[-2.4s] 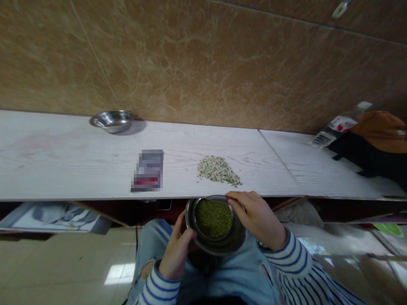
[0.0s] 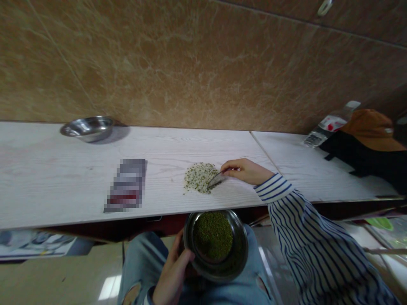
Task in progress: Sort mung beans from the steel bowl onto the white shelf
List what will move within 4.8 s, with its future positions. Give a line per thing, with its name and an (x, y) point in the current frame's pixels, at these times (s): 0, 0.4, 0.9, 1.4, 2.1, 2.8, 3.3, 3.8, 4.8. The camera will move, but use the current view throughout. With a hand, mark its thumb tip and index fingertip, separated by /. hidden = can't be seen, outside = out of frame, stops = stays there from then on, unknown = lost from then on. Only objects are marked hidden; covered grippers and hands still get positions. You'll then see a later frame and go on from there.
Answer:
metal tweezers: (218, 176) (236, 164) (240, 183) (243, 190) (242, 190) (240, 190) (241, 190) (240, 189) (235, 188)
left hand: (192, 248)/(187, 227) (193, 252)/(186, 230) (196, 254)/(191, 229) (201, 253)/(194, 229) (199, 252)/(194, 228) (196, 252)/(191, 228) (196, 251)/(191, 228) stops
right hand: (224, 173)/(219, 174) (242, 166)/(238, 163) (249, 187)/(242, 183) (252, 197)/(246, 190) (250, 197)/(244, 190) (249, 198)/(244, 191) (251, 197)/(245, 190) (251, 195)/(245, 189) (245, 194)/(238, 189)

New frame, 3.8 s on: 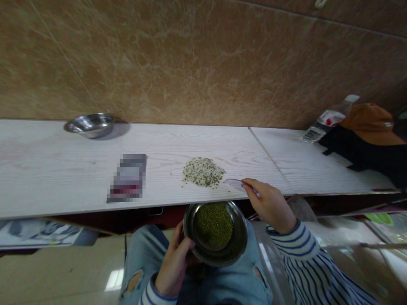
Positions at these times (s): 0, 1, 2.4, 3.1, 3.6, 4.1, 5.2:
metal tweezers: (236, 181) (231, 180) (225, 186) (221, 198) (216, 190) (210, 174) (225, 180)
right hand: (247, 187)/(241, 181) (241, 186)/(235, 182) (234, 188)/(227, 185) (233, 200)/(225, 197) (226, 191)/(219, 188) (218, 175)/(211, 172) (233, 182)/(225, 180)

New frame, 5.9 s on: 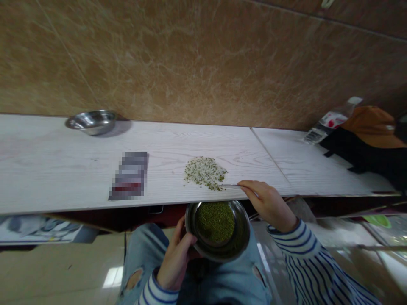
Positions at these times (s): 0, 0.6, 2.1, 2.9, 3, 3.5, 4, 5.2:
metal tweezers: (233, 186) (234, 190) (229, 193) (228, 188) (228, 183) (220, 187) (223, 175) (226, 185)
right hand: (243, 189)/(237, 185) (245, 192)/(238, 189) (241, 194)/(233, 192) (238, 191)/(230, 186) (238, 186)/(230, 183) (230, 190)/(222, 186) (233, 178)/(226, 175) (235, 188)/(229, 185)

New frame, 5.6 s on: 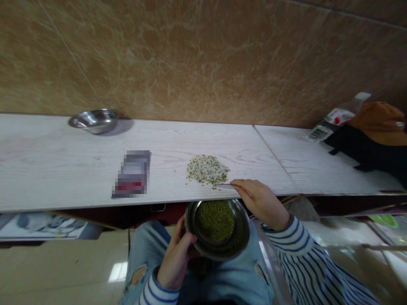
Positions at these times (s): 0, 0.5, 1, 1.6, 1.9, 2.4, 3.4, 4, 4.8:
metal tweezers: (226, 185) (223, 195) (222, 177) (238, 172) (237, 175) (238, 182) (243, 183) (237, 183) (232, 185)
right hand: (237, 188)/(229, 184) (236, 198)/(226, 193) (232, 181)/(223, 178) (247, 175)/(240, 172) (246, 179)/(239, 176) (247, 185)/(241, 181) (253, 187)/(245, 183) (247, 187)/(240, 183) (242, 188)/(235, 184)

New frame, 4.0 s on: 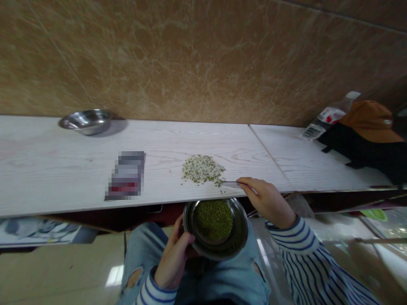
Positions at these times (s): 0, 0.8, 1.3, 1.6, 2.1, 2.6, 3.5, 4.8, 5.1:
metal tweezers: (233, 182) (227, 184) (224, 199) (225, 184) (215, 173) (224, 171) (227, 184) (234, 188) (232, 189)
right hand: (242, 186)/(235, 182) (237, 187)/(230, 183) (237, 200)/(227, 196) (236, 186)/(228, 183) (225, 173)/(216, 171) (234, 175)/(228, 172) (238, 188)/(231, 184) (246, 192)/(238, 187) (244, 193)/(236, 188)

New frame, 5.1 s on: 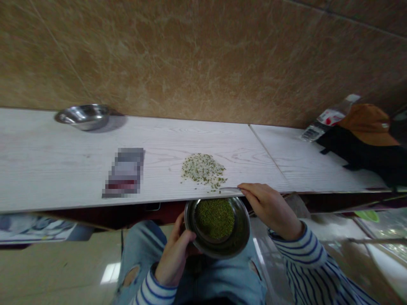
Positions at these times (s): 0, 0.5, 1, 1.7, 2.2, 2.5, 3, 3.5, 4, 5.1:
metal tweezers: (232, 188) (228, 187) (221, 184) (227, 188) (236, 190) (235, 189) (227, 185) (223, 190) (222, 191) (218, 189)
right hand: (244, 192)/(236, 188) (240, 193)/(232, 187) (233, 188)/(225, 184) (239, 191)/(230, 188) (247, 193)/(240, 190) (248, 193)/(240, 189) (238, 189)/(231, 185) (236, 192)/(227, 189) (235, 195)/(227, 190) (231, 193)/(223, 187)

